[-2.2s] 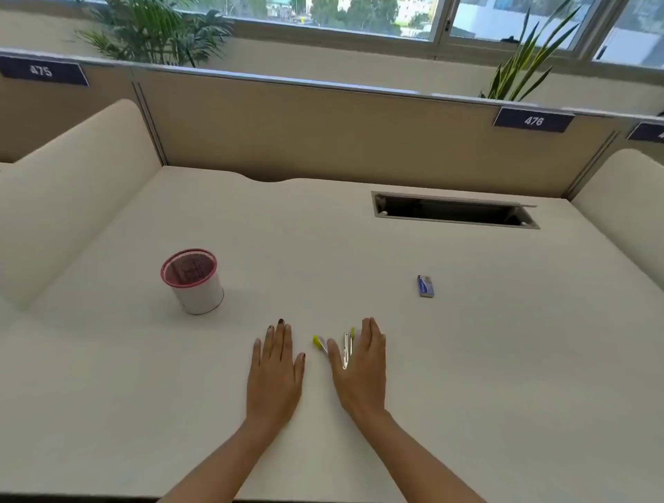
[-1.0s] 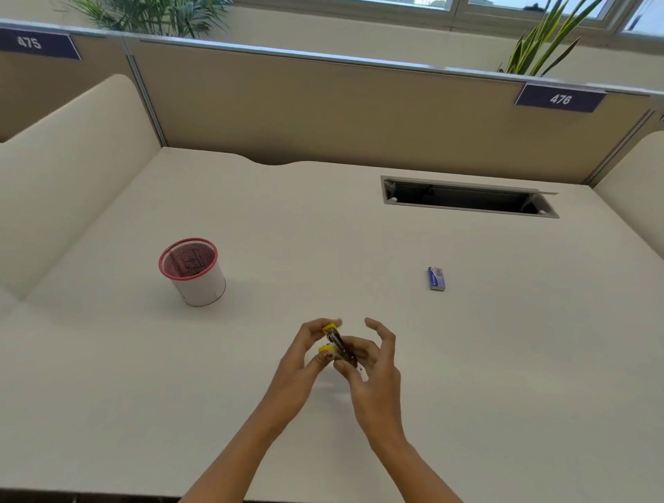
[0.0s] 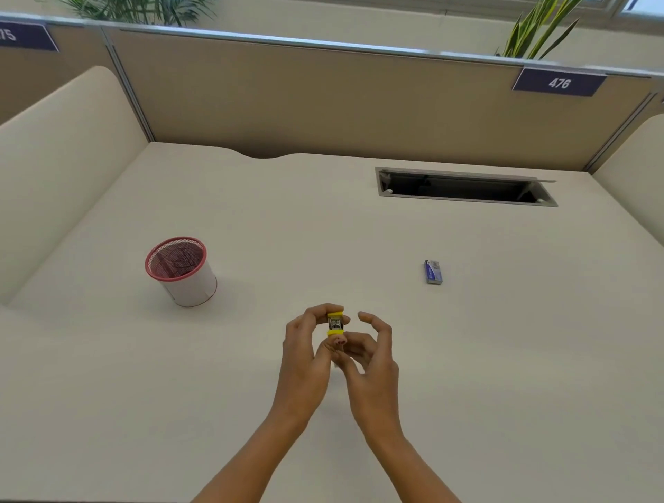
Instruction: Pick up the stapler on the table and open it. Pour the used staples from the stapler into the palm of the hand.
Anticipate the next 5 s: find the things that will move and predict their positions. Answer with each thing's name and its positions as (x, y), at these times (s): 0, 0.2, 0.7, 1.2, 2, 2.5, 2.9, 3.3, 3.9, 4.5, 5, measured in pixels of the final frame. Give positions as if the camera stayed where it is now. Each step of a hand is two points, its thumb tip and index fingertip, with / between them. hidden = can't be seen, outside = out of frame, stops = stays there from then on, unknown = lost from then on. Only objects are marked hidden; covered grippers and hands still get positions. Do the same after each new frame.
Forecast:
metal stapler with yellow tips: (336, 327) (339, 326) (340, 327) (338, 322) (359, 323) (368, 327) (372, 325) (374, 318) (330, 312) (352, 326) (333, 318)
left hand: (334, 336)/(344, 309) (339, 331)/(346, 307) (331, 316)/(343, 299) (331, 312)/(352, 308) (317, 329)/(329, 324) (358, 330)/(367, 341) (364, 330)/(371, 337) (324, 302)/(353, 310) (314, 289)/(347, 272) (341, 285)/(367, 288) (311, 282)/(327, 278)
right hand: (331, 348)/(355, 316) (335, 346)/(357, 314) (330, 349)/(361, 317) (343, 316)/(357, 301) (396, 285)/(399, 278) (384, 278)/(369, 287) (383, 290)/(378, 305) (366, 295)/(378, 267) (337, 317)/(324, 292) (342, 298)/(351, 290) (327, 319)/(343, 299)

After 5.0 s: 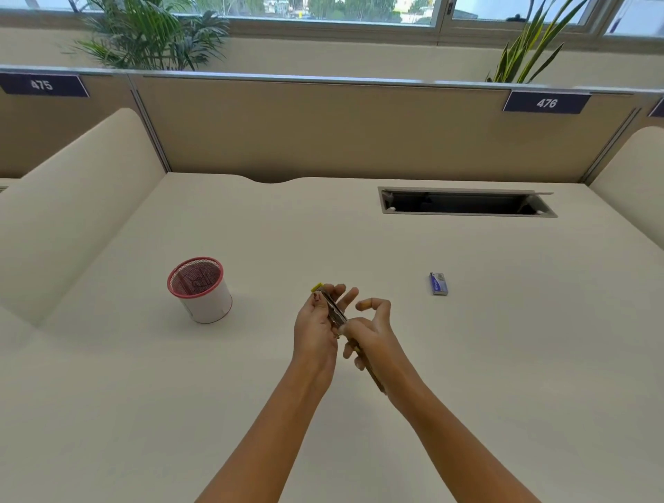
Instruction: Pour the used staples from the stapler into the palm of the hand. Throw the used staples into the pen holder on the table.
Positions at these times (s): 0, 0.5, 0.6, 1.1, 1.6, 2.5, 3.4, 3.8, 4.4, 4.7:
metal stapler with yellow tips: (344, 327) (349, 316) (348, 316) (334, 322) (377, 324) (381, 339) (389, 340) stops
small clump of used staples: hidden hidden hidden hidden (313, 348) (307, 365) hidden hidden hidden hidden
left hand: (323, 293)/(338, 289) (303, 301)/(330, 283) (304, 306)/(331, 286) (307, 308)/(324, 281) (307, 316)/(328, 296) (302, 335)/(320, 313) (289, 338)/(311, 320) (287, 345)/(287, 321) (301, 345)/(296, 321) (302, 344)/(295, 320)
right hand: (339, 327)/(353, 309) (346, 324)/(367, 304) (352, 322)/(363, 295) (347, 327)/(355, 289) (375, 320)/(390, 301) (395, 346)/(394, 321) (310, 357)/(289, 352) (260, 294)/(252, 290) (208, 270)/(197, 270) (251, 247)/(235, 238)

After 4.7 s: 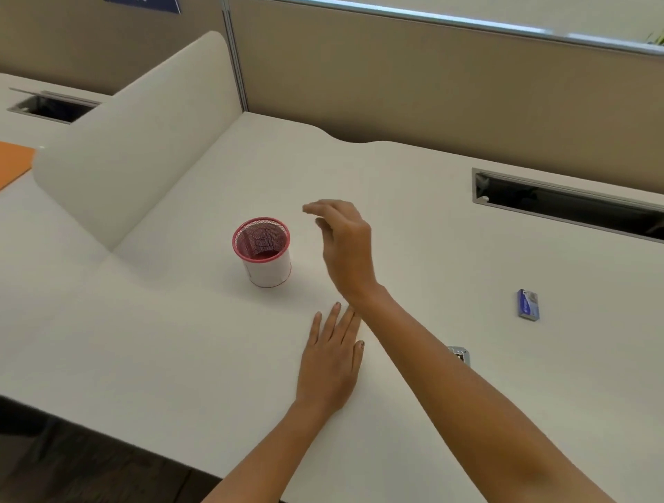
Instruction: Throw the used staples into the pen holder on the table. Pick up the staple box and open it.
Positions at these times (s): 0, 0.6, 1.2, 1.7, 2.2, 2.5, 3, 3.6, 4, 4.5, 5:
small blue staple box: (528, 305) (525, 300) (474, 318) (420, 360) (427, 351) (424, 351) (425, 364) (425, 375) (415, 367) (431, 383) (438, 384)
left hand: (358, 337)/(354, 307) (357, 341)/(356, 308) (397, 338)/(414, 332) (418, 336)/(449, 347) (410, 326)/(435, 331) (406, 324)/(430, 326) (406, 331)/(434, 337) (406, 337)/(436, 341) (402, 340)/(427, 339) (408, 346)/(435, 348) (413, 355)/(445, 368)
right hand: (327, 222)/(312, 208) (528, 315)/(529, 283) (454, 327)/(486, 294) (432, 332)/(442, 297) (433, 364)/(429, 316) (424, 373)/(428, 322) (422, 378)/(420, 329) (429, 370)/(454, 336) (453, 399)/(454, 363) (429, 389)/(457, 354) (434, 378)/(470, 310)

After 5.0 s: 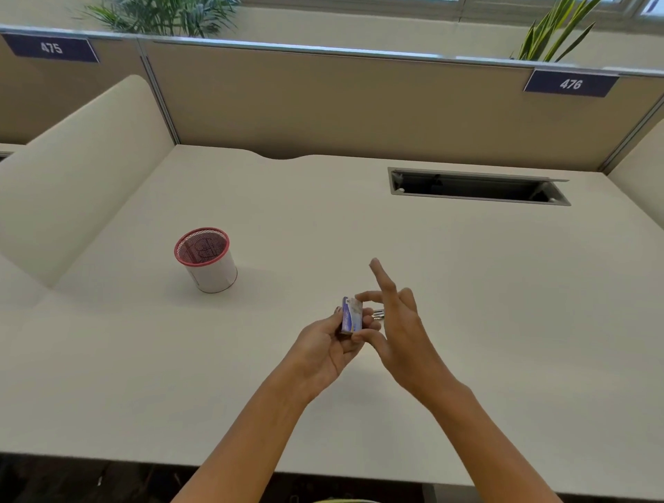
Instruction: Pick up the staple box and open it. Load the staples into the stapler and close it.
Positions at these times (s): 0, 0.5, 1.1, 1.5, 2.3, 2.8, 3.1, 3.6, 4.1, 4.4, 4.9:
metal stapler with yellow tips: (379, 315) (379, 315) (382, 312) (377, 316) (340, 328) (347, 337) (347, 340) (346, 343) (347, 348) (350, 347) (339, 371)
small blue staple box: (352, 315) (428, 279) stops
strip of new staples: hidden hidden hidden hidden (371, 306) (376, 307) (359, 311) (356, 314) hidden hidden hidden
left hand: (343, 311)/(370, 316) (332, 329)/(339, 316) (323, 326)/(341, 323) (325, 329)/(346, 332) (349, 317)/(363, 329) (353, 323)/(381, 336) (355, 329)/(382, 339) (355, 330)/(374, 343) (356, 331)/(365, 348) (360, 332)/(376, 344) (350, 348)/(373, 363)
right hand: (362, 326)/(374, 261) (440, 288)/(436, 246) (371, 326)/(374, 294) (366, 308)/(380, 286) (378, 311)/(383, 294) (380, 303)/(396, 271) (371, 308)/(365, 260) (364, 312)/(357, 268) (364, 316)/(352, 272) (369, 313)/(370, 259) (374, 317)/(370, 277)

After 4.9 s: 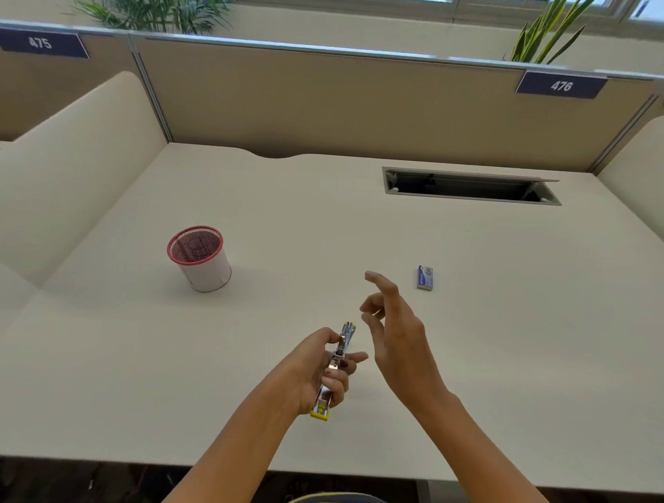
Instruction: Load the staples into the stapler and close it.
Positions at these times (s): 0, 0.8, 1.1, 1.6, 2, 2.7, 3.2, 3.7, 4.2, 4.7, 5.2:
metal stapler with yellow tips: (334, 368) (336, 375) (331, 372) (332, 345) (332, 340) (336, 329) (353, 316) (362, 318) (388, 315) (394, 313) (364, 320)
left hand: (345, 346)/(368, 360) (347, 355)/(367, 367) (342, 343)/(357, 366) (334, 329)/(353, 334) (329, 325)/(343, 328) (332, 321)/(350, 320) (352, 346)/(372, 343) (359, 344)/(369, 350) (327, 344)/(332, 343) (329, 337)/(341, 334) (367, 348)/(372, 330)
right hand: (368, 315)/(365, 275) (373, 330)/(373, 302) (375, 330)/(374, 306) (357, 362)/(347, 320) (340, 353)/(341, 320) (349, 345)/(346, 310) (350, 301)/(373, 266) (346, 309)/(333, 301) (365, 287)/(359, 311) (387, 274)/(367, 293) (348, 296)/(368, 287)

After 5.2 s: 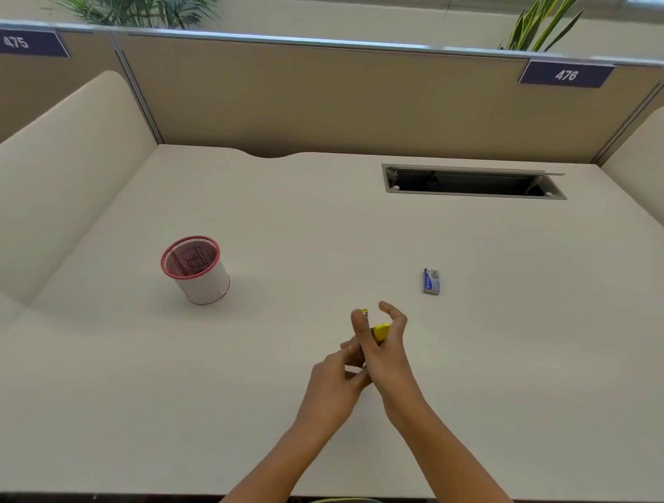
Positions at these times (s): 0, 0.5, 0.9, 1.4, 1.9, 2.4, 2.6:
metal stapler with yellow tips: (372, 334) (363, 336) (377, 331) (397, 325) (431, 323) (460, 323) (456, 326)
left hand: (376, 364)/(381, 344) (355, 358)/(368, 356) (331, 352)/(317, 327) (324, 361)/(315, 325) stops
right hand: (356, 312)/(374, 298) (349, 328)/(347, 311) (363, 323)/(359, 317) (385, 326)/(383, 317) (413, 316)/(424, 310) (456, 328)/(482, 302) (450, 327)/(478, 308)

